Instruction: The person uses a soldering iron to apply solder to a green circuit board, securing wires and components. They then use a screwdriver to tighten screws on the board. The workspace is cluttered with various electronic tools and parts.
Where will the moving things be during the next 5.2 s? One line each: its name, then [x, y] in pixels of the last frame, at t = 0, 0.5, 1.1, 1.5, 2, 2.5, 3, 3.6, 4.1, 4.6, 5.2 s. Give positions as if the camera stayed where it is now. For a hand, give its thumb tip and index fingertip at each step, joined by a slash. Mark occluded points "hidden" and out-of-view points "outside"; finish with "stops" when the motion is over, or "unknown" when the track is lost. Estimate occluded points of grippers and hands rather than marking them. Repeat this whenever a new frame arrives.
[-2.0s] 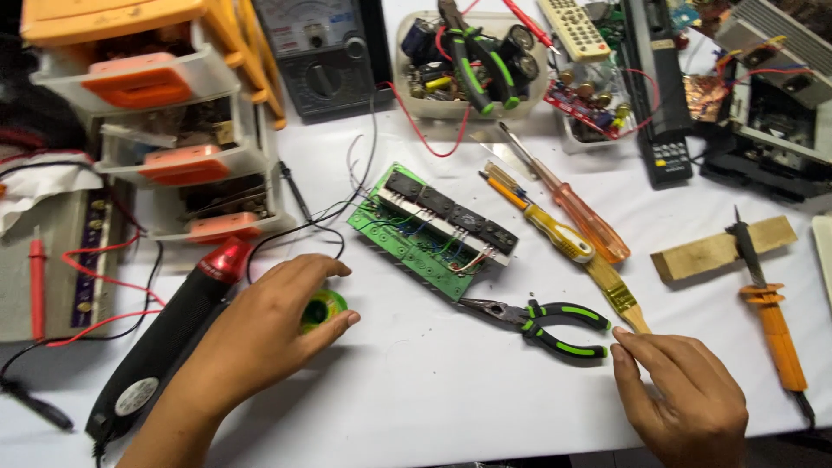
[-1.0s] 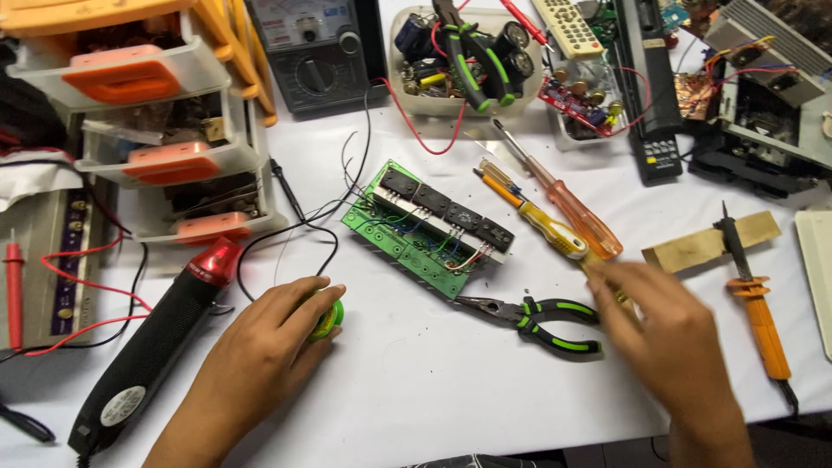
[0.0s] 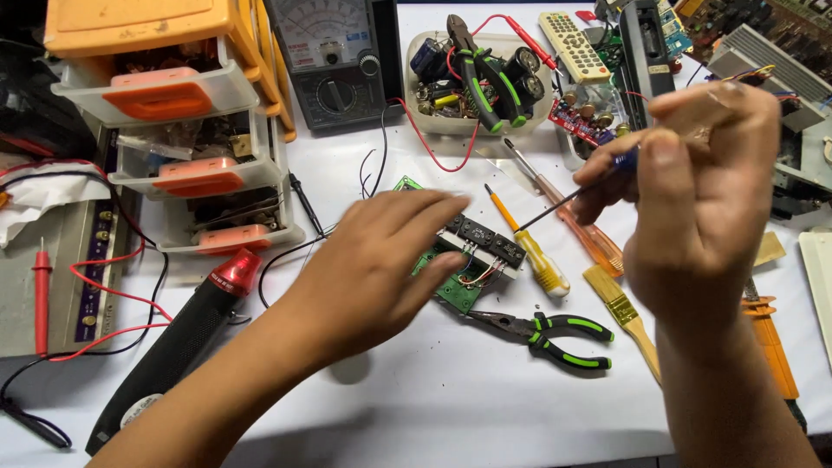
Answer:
screwdriver with clear handle and blue collar: [627, 162] [612, 169] [551, 187] [547, 207] [538, 213] [538, 223] [542, 217] [541, 220] stops
left hand: [459, 265]/[464, 206] [454, 222]/[452, 197] [417, 231]/[432, 192] [429, 244]/[434, 201] [427, 233]/[431, 191] stops
right hand: [653, 137]/[659, 116] [514, 178]/[502, 182] [472, 211]/[481, 205] [471, 234]/[488, 222] [463, 231]/[481, 223] [463, 234]/[479, 233] stops

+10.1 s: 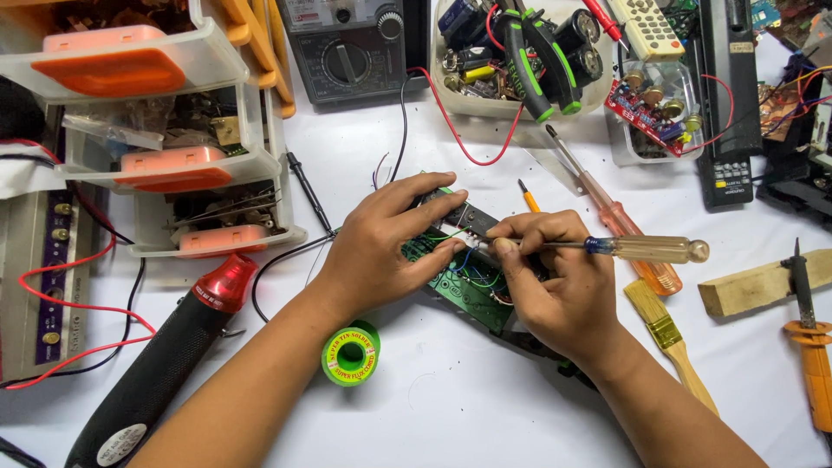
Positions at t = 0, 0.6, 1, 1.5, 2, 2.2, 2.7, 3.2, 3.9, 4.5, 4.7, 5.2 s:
screwdriver with clear handle and blue collar: [598, 246] [591, 249] [595, 249] [596, 249] [597, 248] [604, 245] [619, 246] stops

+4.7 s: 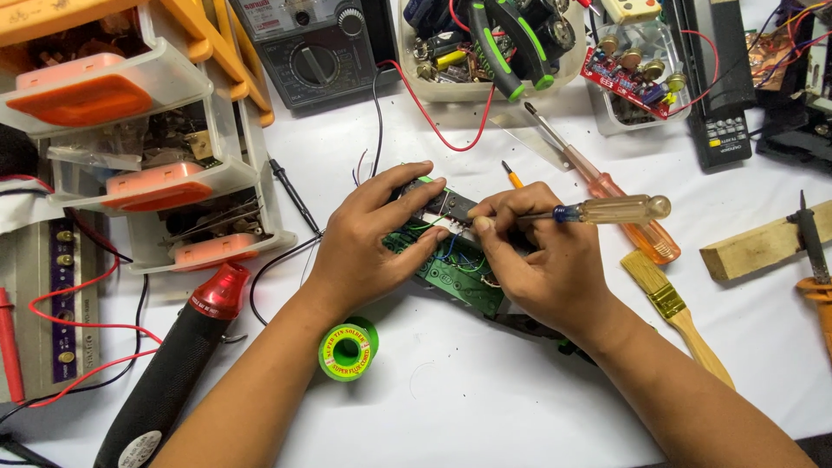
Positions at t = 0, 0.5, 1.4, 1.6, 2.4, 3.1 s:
screwdriver with clear handle and blue collar: [567, 213] [565, 218] [823, 127] [819, 115] [580, 178] [579, 211]
left hand: [438, 231]/[445, 182] [438, 231]/[445, 183] [443, 230]/[440, 183] [442, 229]/[439, 182] [438, 254]/[445, 201] [278, 348]/[266, 300]
right hand: [482, 218]/[500, 230] [479, 220]/[499, 231] [622, 187]/[670, 164] [633, 188]/[673, 163] [594, 235]/[590, 208] [806, 329]/outside

